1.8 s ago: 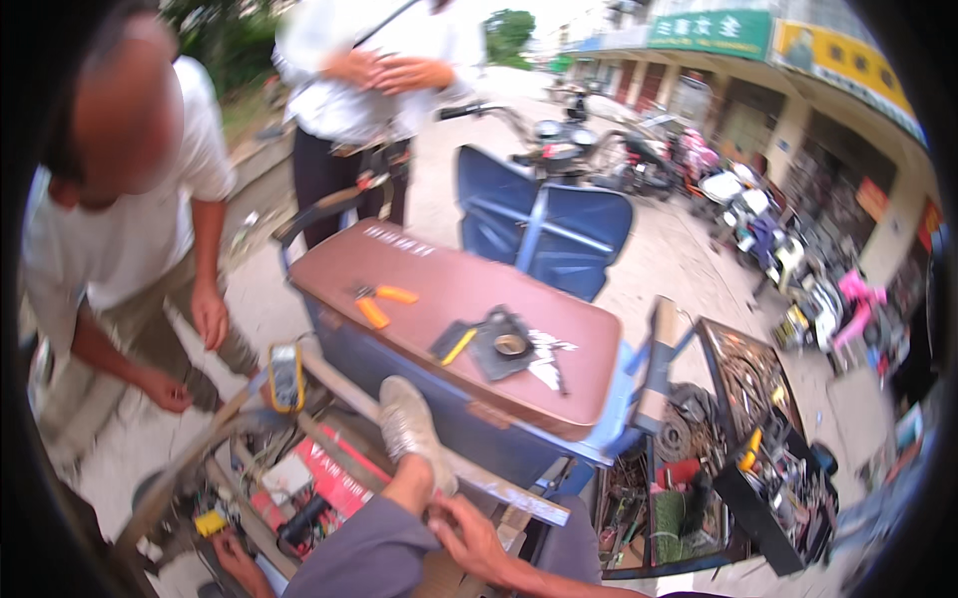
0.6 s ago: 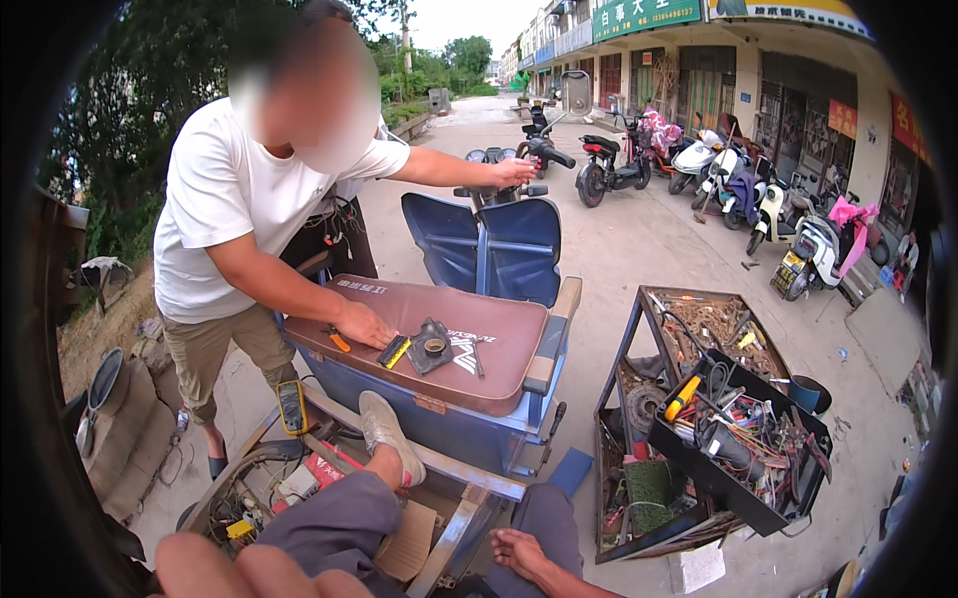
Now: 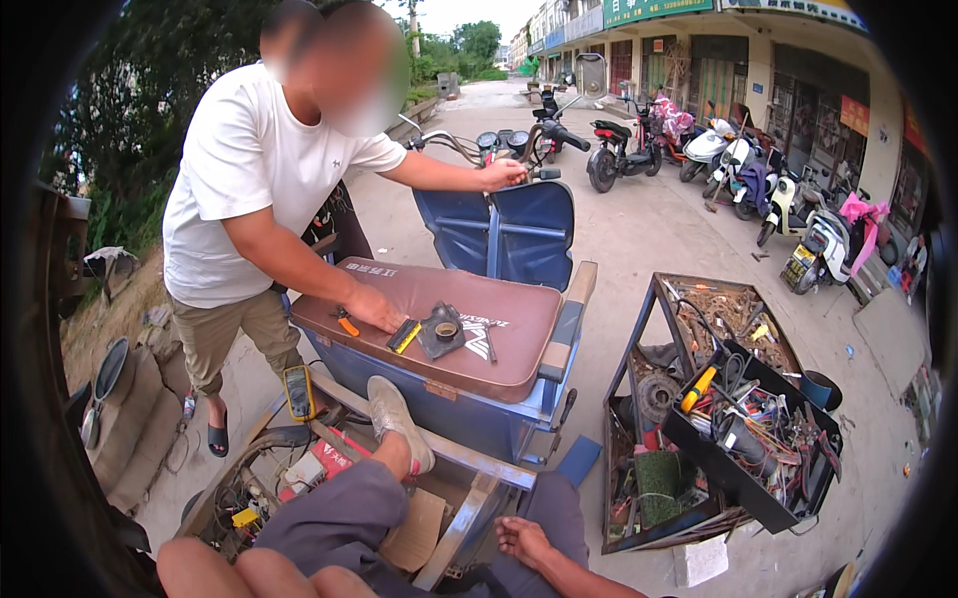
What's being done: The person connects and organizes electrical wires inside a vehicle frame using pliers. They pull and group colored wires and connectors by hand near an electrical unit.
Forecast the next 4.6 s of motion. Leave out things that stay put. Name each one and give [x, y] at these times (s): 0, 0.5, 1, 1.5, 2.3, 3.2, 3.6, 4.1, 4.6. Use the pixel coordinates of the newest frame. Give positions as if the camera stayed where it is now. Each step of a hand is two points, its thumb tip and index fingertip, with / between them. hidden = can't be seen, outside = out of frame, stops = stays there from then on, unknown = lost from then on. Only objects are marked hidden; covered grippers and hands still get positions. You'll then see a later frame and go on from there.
right hand: [504, 523]/[496, 525] [506, 521]/[498, 524] [508, 514]/[499, 517] [504, 498]/[497, 500] [423, 420]/[419, 419] [287, 494]/[268, 491] [279, 499]/[273, 498] [280, 494]/[278, 494] [276, 500]/[274, 499]

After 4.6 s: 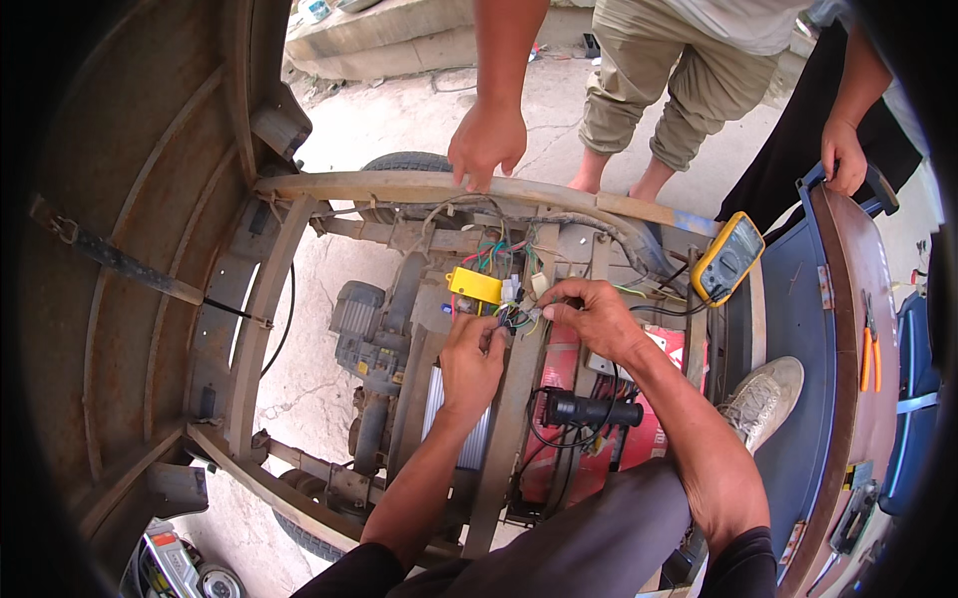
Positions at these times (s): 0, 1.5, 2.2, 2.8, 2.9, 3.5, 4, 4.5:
left hand: [499, 333]/[494, 324] [499, 332]/[500, 327] [496, 331]/[497, 330] [495, 331]/[495, 328] [494, 332]/[494, 329] [506, 328]/[503, 329] [515, 325]/[512, 312] [489, 339]/[490, 336]
right hand: [548, 314]/[545, 303] [531, 325]/[532, 316] [537, 326]/[537, 313] [540, 326]/[540, 314] [537, 327]/[539, 316] [536, 316]/[539, 307] [532, 308]/[530, 301] [522, 317]/[516, 309]

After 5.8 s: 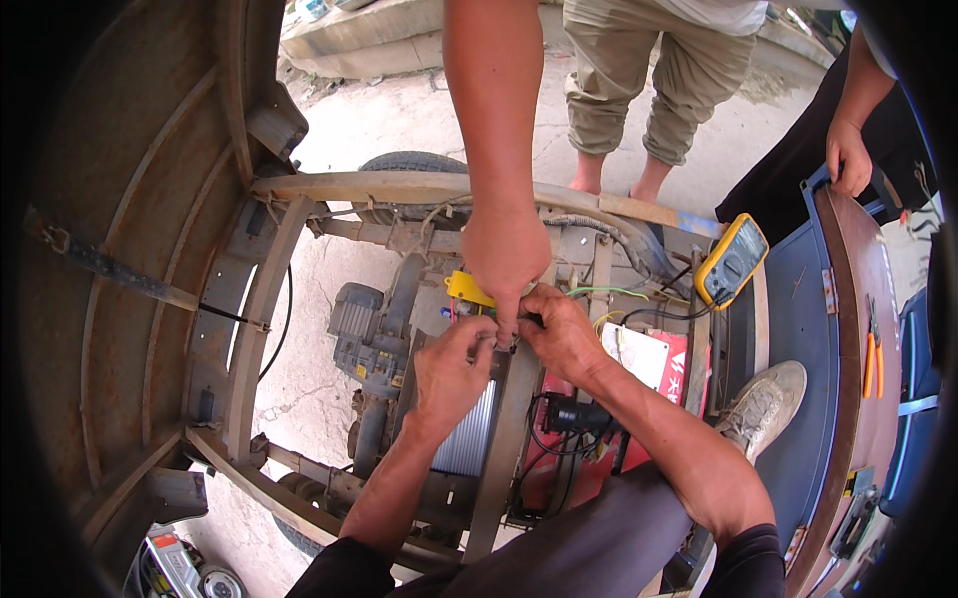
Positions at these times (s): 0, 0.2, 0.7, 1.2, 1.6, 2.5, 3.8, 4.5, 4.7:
left hand: [487, 343]/[490, 331] [481, 334]/[481, 321] [485, 334]/[481, 317] [495, 328]/[495, 318] [500, 327]/[495, 313] [496, 330]/[487, 315] [498, 348]/[500, 343] [500, 338]/[497, 332] [498, 338]/[489, 331]

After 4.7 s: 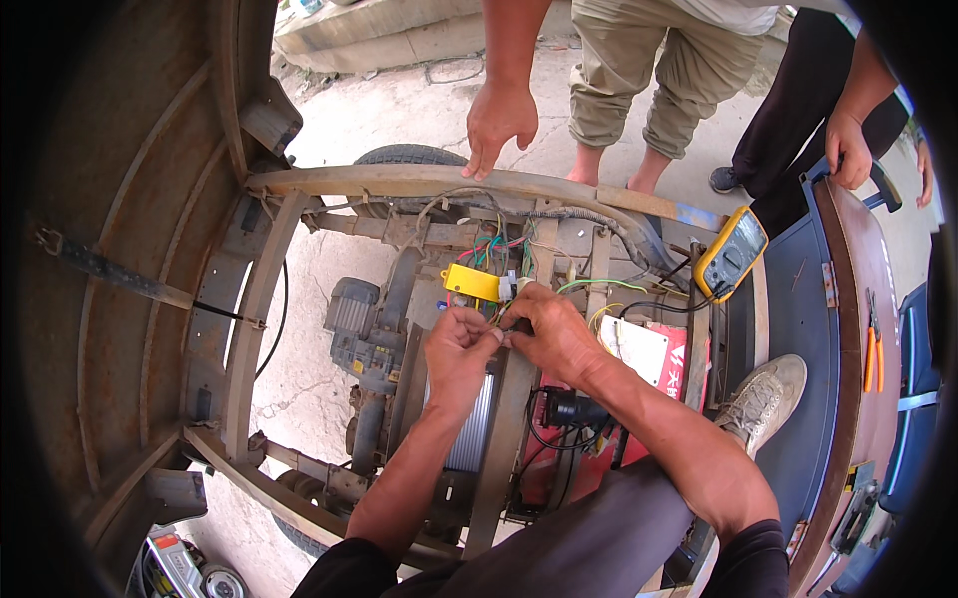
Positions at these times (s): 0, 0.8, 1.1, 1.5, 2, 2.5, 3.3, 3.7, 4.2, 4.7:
left hand: [496, 332]/[487, 325] [496, 340]/[495, 327] [500, 335]/[498, 333] [503, 343]/[496, 334] [504, 342]/[503, 339] [508, 343]/[510, 349] [507, 325]/[505, 308] [495, 327]/[494, 316] stops
right hand: [515, 336]/[509, 327] [519, 332]/[515, 328] [519, 333]/[514, 326] [519, 334]/[516, 330] [520, 334]/[516, 326] [529, 324]/[514, 317] [531, 314]/[530, 303] [523, 315]/[523, 305] [519, 316]/[517, 309] [517, 318]/[512, 312]

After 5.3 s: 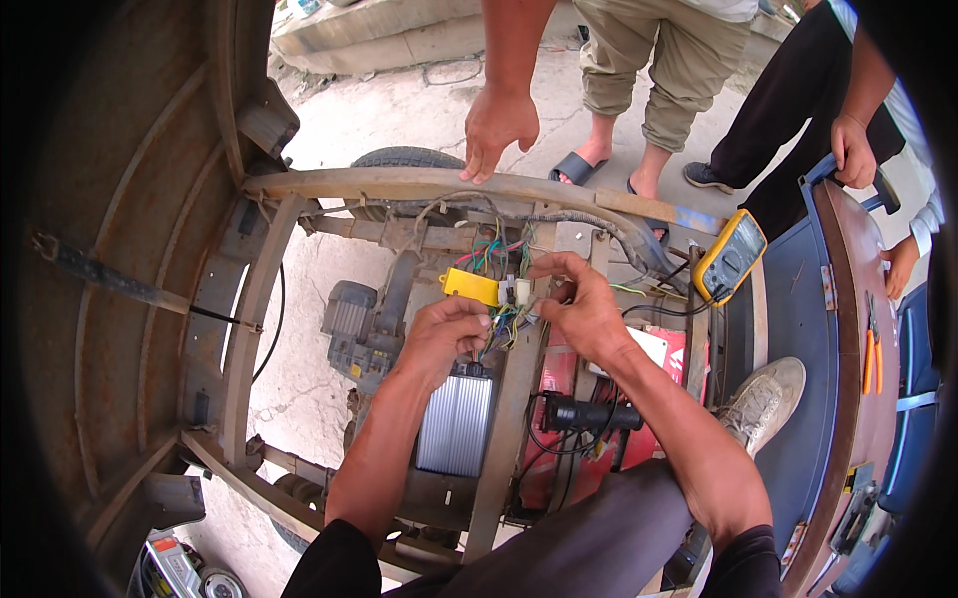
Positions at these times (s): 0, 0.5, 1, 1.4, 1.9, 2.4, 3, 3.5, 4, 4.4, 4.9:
bundle of colored wires with connectors: [509, 317] [509, 317] [508, 318] [510, 319] [498, 324] [496, 327] stops
right hand: [540, 310]/[535, 272] [549, 310]/[541, 285] [552, 314]/[546, 304] [547, 320]/[542, 308] [512, 315]/[507, 305] [504, 333]/[504, 320] [499, 334]/[499, 325] [498, 334]/[500, 327] [496, 334]/[504, 322] [502, 333]/[501, 324] [507, 333]/[503, 326]

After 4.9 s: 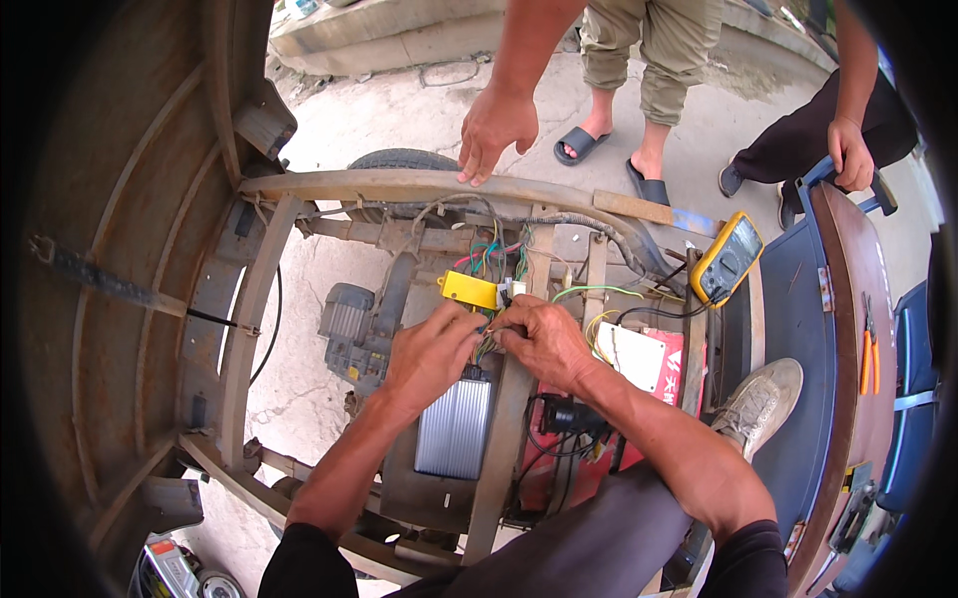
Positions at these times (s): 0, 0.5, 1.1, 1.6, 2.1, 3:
bundle of colored wires with connectors: [489, 335] [494, 335] [498, 327] [503, 320] [492, 325] [492, 325]
left hand: [475, 336]/[477, 325] [490, 334]/[486, 339] [485, 321]/[483, 329] [481, 407]/[479, 404] [536, 504]/[534, 495] [638, 591]/[655, 577]
right hand: [506, 336]/[501, 329] [506, 338]/[504, 331] [521, 322]/[512, 304] [535, 314]/[527, 304] [730, 351]/[731, 339] [594, 538]/[605, 526]

